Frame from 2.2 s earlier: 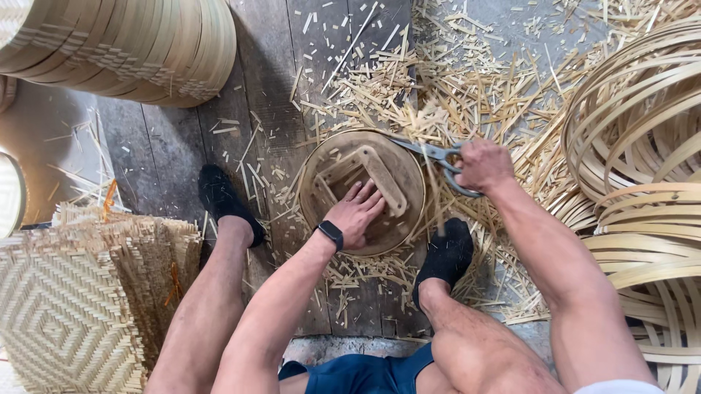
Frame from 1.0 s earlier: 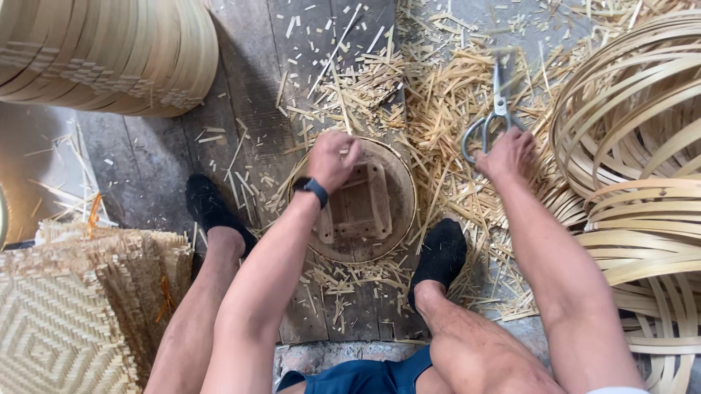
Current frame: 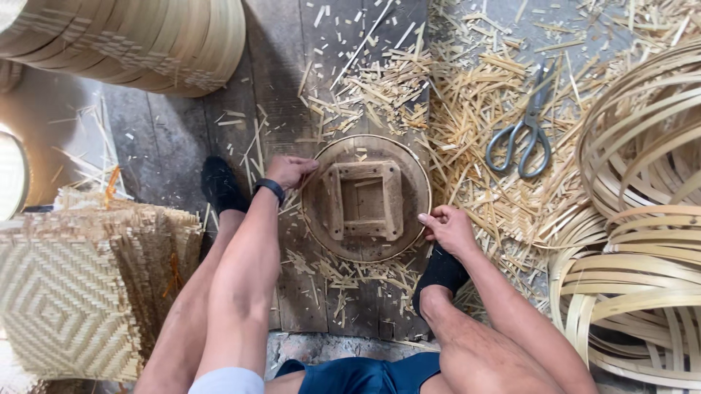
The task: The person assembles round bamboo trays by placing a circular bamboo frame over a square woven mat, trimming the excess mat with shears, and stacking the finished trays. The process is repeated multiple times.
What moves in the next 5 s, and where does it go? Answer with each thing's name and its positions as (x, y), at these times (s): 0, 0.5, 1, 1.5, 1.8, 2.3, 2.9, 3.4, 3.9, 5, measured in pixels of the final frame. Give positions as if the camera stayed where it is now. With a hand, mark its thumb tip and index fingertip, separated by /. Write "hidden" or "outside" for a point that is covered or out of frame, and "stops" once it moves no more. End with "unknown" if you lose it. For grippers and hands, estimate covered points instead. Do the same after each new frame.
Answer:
round wooden mold with square base: (365, 198) (371, 182) (361, 191) (413, 176) (448, 215) hidden hidden hidden (362, 173) (362, 173)
round woven bamboo tray: (365, 199) (372, 182) (360, 192) (374, 159) (311, 143) (347, 173) (358, 177) (357, 168) outside hidden
left hand: (315, 161)/(313, 161) (334, 229)/(328, 224) (336, 237)/(332, 234) (343, 199)/(332, 169) (309, 171)/(305, 155) (288, 144)/(287, 148) (434, 219)/(426, 190) (353, 250)/(367, 229) outside (143, 189)/(56, 161)
right hand: (420, 214)/(424, 217) (429, 207)/(432, 203) (420, 201)/(429, 190) (460, 147)/(416, 144) (513, 176)/(458, 161) (450, 188)/(435, 201) (438, 219)/(438, 223) (431, 217)/(433, 220) (438, 211)/(440, 214) (443, 201)/(445, 202)

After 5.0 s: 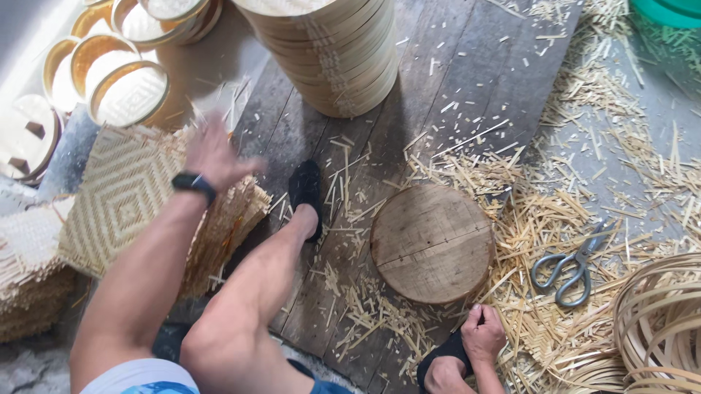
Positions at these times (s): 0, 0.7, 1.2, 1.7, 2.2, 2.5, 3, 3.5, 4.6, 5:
square woven bamboo mat: (123, 202) (140, 205) (152, 200) (196, 184) (428, 274) (434, 262) (434, 253) (434, 250) (442, 257) (414, 231)
square woven bamboo mat: hidden hidden hidden hidden (334, 202) (337, 188) (166, 182) (208, 223) (208, 223) hidden
left hand: (259, 164)/(217, 108) (202, 199)/(201, 197) (224, 226)/(199, 211) (218, 262)/(208, 265) (402, 357)/(413, 342) (332, 224)/(349, 203) (297, 230)/(290, 236) (333, 234)/(316, 212) (377, 247)/(373, 237) (368, 230)/(350, 206)
right hand: (477, 306)/(476, 309) (479, 307)/(480, 310) (477, 308)/(478, 310) (478, 308)/(476, 309) (497, 298)/(497, 292) (488, 297)/(492, 292) (483, 289)/(487, 289) (419, 292)/(432, 258) (441, 304)/(461, 273) outside

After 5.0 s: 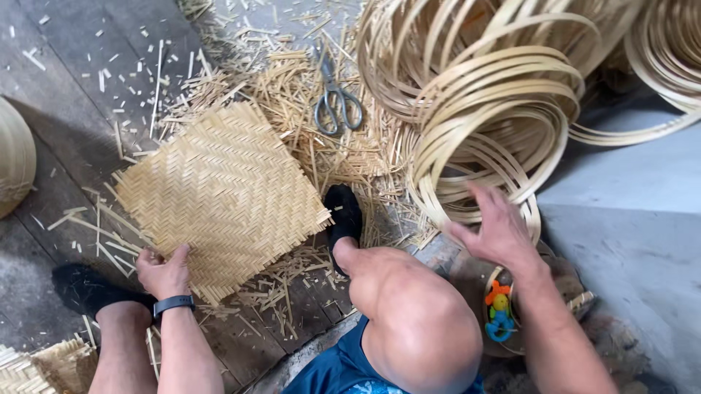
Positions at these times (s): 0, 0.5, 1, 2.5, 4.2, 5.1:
thin bamboo hoop: hidden hidden hidden (668, 44) hidden (233, 220)
bunch of bamboo hoops: (493, 131) (494, 120) (590, 39) (470, 113) stops
left hand: (185, 245)/(150, 248) (170, 247)/(124, 262) (163, 249)/(130, 261) (146, 204)/(122, 204) (260, 197)/(255, 178) (138, 208)/(177, 211)
right hand: (446, 221)/(468, 181) (455, 113)/(473, 123) (471, 38)/(476, 39) (590, 148)/(596, 140) (493, 225)/(479, 198) (174, 193)/(229, 142)

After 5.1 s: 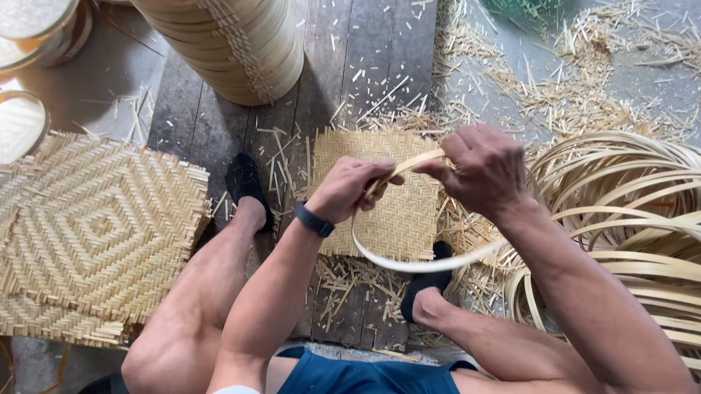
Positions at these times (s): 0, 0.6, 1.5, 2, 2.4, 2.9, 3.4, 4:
thin bamboo hoop: (429, 210) (422, 121) (400, 190) (395, 169) (376, 170) (367, 184) (370, 191) (370, 194)
left hand: (383, 161)/(394, 180) (317, 135)/(329, 159) (330, 132)/(333, 149) (309, 131)/(322, 149) (292, 149)/(303, 157) (310, 190)/(305, 178) (313, 191)/(307, 185) (315, 197)/(310, 194)
right hand: (425, 169)/(468, 165) (548, 103)/(516, 124) (490, 146)/(486, 179) (492, 147)/(477, 177) (453, 162)/(441, 173) (423, 192)/(425, 182) (424, 196)/(425, 190) (427, 198)/(430, 192)

